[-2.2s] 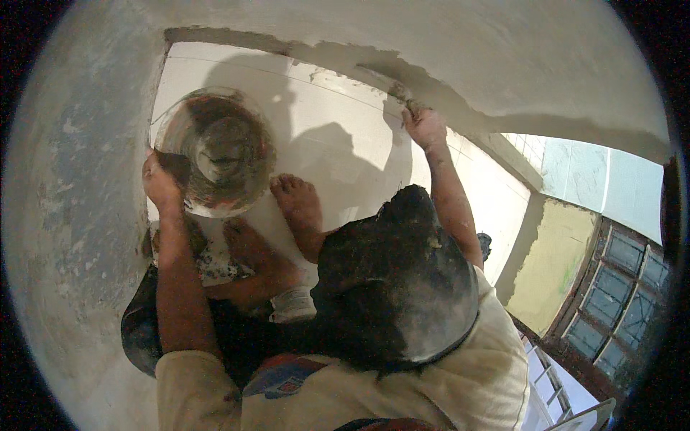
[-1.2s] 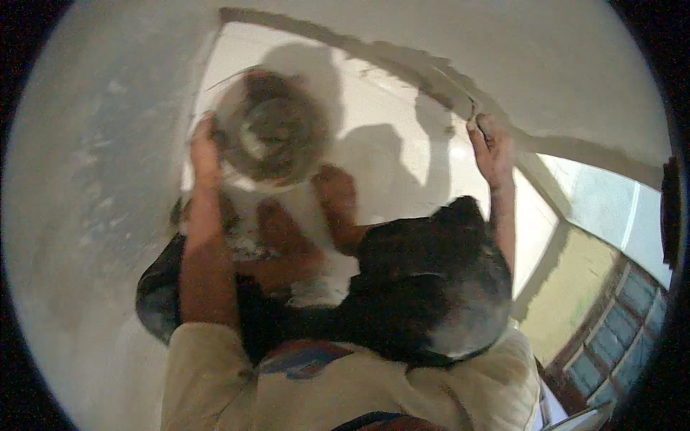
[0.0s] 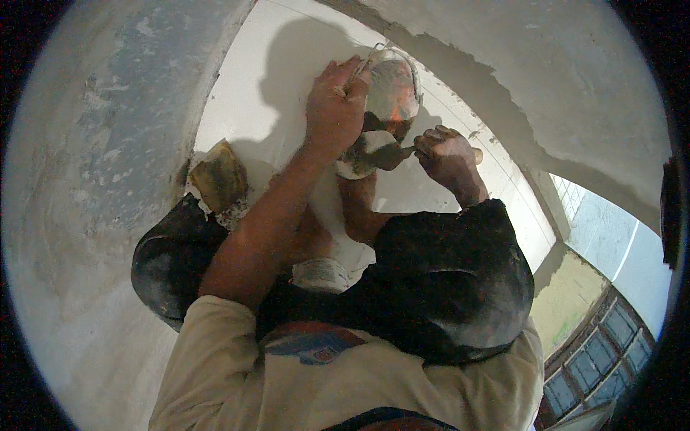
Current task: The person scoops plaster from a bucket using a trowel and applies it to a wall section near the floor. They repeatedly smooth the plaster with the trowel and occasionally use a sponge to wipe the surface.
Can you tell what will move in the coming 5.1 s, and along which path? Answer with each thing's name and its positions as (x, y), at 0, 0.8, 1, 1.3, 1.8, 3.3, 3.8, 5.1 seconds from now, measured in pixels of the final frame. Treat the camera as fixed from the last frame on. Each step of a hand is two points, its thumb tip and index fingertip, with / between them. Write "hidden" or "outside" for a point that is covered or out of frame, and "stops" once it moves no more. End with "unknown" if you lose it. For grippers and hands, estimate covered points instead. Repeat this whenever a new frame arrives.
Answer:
round plaster bucket: (386, 95) (283, 98) stops
pointed trowel with wooden handle: (375, 152) (394, 44) (400, 47) (419, 61) (392, 40) (440, 50) (444, 54) (414, 62)
left hand: (363, 76)/(357, 64) (211, 96)/(221, 95) (215, 93)/(225, 100) (216, 91)/(225, 95) (218, 91)/(227, 94) (214, 93)/(223, 99) (216, 93)/(224, 98) (216, 90)/(229, 95)
right hand: (421, 152)/(420, 147) (401, 75)/(410, 81) (413, 72)/(418, 81) (433, 90)/(441, 87) (401, 71)/(411, 69) (445, 85)/(456, 93) (445, 89)/(455, 93) (423, 88)/(432, 87)

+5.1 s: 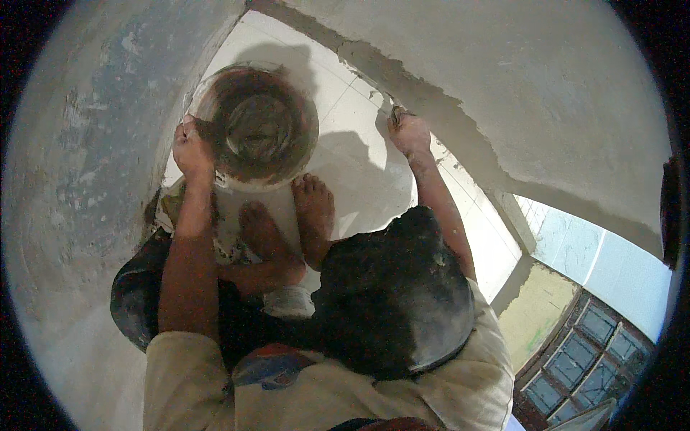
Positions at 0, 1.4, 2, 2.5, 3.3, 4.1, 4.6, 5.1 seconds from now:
round plaster bucket: (256, 125) (253, 127) (253, 126) (246, 128) (254, 126) (253, 126) (277, 123) (289, 126)
pointed trowel with wooden handle: (383, 92) (373, 67) (389, 77) (362, 72) (401, 77) (415, 92) (323, 137) (295, 156)
left hand: (189, 116)/(200, 122) (186, 118)/(191, 125) (184, 118)/(193, 126) (179, 121)/(187, 127) (186, 118)/(193, 124) (185, 118)/(195, 124) (215, 97)/(231, 93) (234, 94)/(247, 89)
right hand: (390, 118)/(398, 117) (375, 97)/(384, 104) (391, 101)/(399, 109) (368, 101)/(378, 105) (405, 109)/(411, 112) (416, 120)/(423, 121) (379, 149)/(378, 133) (337, 150)/(332, 140)

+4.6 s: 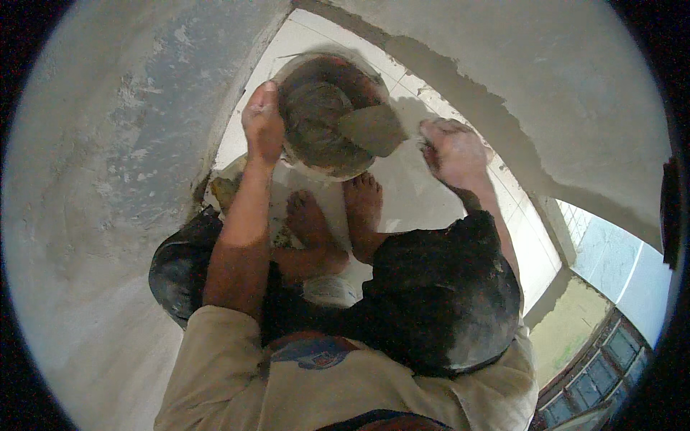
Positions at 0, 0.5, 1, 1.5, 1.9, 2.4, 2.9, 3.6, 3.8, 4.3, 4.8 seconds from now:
round plaster bucket: (329, 113) (340, 116) (315, 115) (310, 115) (308, 115) (314, 114) (308, 114) stops
pointed trowel with wooden handle: (373, 129) (346, 146) (366, 124) (468, 94) (497, 125) (473, 85) (490, 85) (475, 102) (480, 115) (469, 117) (473, 90)
left hand: (268, 86)/(284, 83) (288, 83)/(300, 80) (246, 97)/(258, 95) (245, 104)/(249, 106) (242, 100)/(257, 105) (243, 101)/(257, 104) (241, 101)/(255, 102) (244, 100)/(257, 106) (241, 100)/(259, 106) (242, 101)/(255, 106) (242, 100)/(255, 101)
right hand: (427, 144)/(427, 128) (387, 143)/(383, 133) (407, 155)/(411, 144) (477, 125)/(486, 133) (497, 151)/(503, 153) (471, 115)/(479, 119) (488, 122)/(494, 131) (488, 134)/(494, 141) (488, 139)/(494, 144) (475, 143)/(484, 141) (477, 121)/(487, 121)

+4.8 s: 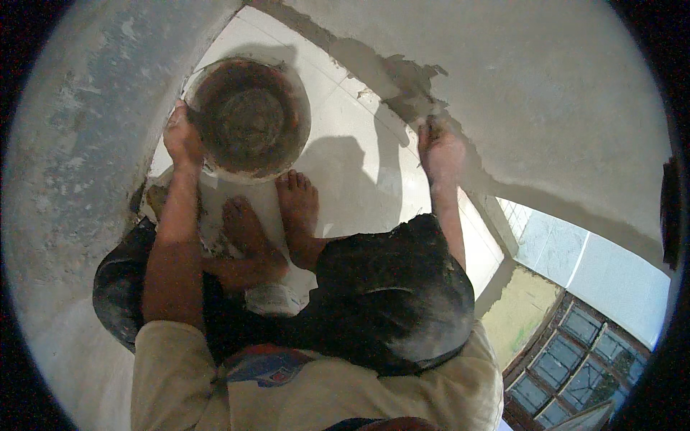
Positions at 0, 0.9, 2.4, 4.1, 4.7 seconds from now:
pointed trowel with wooden handle: (418, 95) (409, 58) (390, 71) (404, 92) (395, 91)
right hand: (420, 126)/(430, 126) (413, 95)/(422, 95) (391, 96)/(401, 104) (405, 119)/(411, 127) (398, 122)/(407, 127)

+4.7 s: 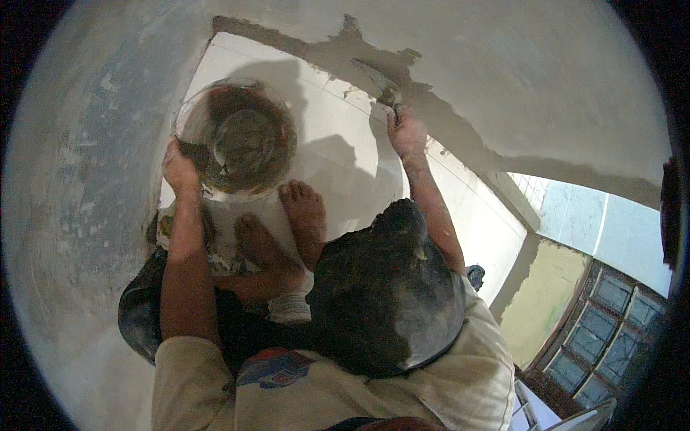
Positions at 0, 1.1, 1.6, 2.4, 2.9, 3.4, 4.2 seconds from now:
pointed trowel with wooden handle: (378, 83) (452, 89) (413, 126) (408, 144) (404, 143) (395, 136) (360, 75)
left hand: (178, 138)/(178, 140) (171, 140)/(177, 141) (332, 73)/(345, 75) (364, 86)/(362, 86) (342, 65)/(344, 62) (333, 68)/(330, 67) (159, 225)/(157, 223)
right hand: (387, 113)/(398, 117) (449, 126)/(452, 140) (406, 158)/(402, 168) (404, 176)/(398, 184) (402, 177)/(396, 185) (392, 173)/(392, 177) (374, 103)/(381, 99)

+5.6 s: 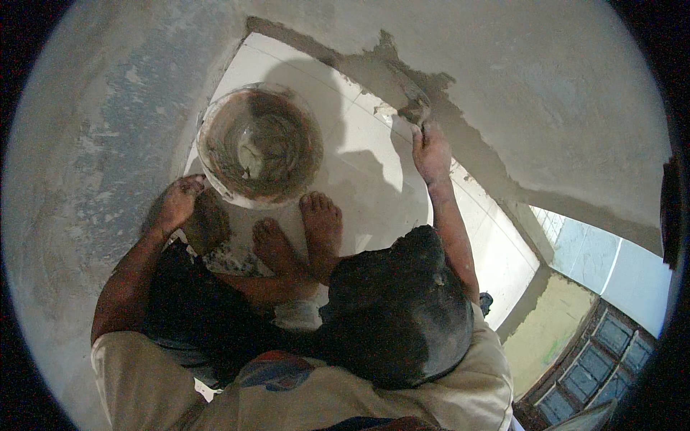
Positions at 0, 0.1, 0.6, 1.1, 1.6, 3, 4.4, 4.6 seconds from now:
round plaster bucket: (260, 145) (260, 145) (265, 144) (245, 144) (234, 153) (257, 153) (234, 156) (234, 155)
pointed trowel with wooden handle: (410, 94) (413, 102) (406, 95) (425, 121) (379, 105) (264, 177) (344, 70) (364, 76)
left hand: (200, 184)/(201, 184) (192, 163)/(200, 166) (204, 135)/(220, 135) (184, 141)/(203, 133) (177, 157)/(196, 151) (206, 127)/(226, 120) (178, 162)/(191, 160) (178, 160)/(189, 157)
right hand: (415, 130)/(422, 130) (412, 136)/(420, 132) (408, 125)/(417, 126) (424, 160)/(432, 156) (392, 132)/(397, 125) (311, 174)/(305, 162) (362, 96)/(368, 99) (382, 103)/(391, 106)

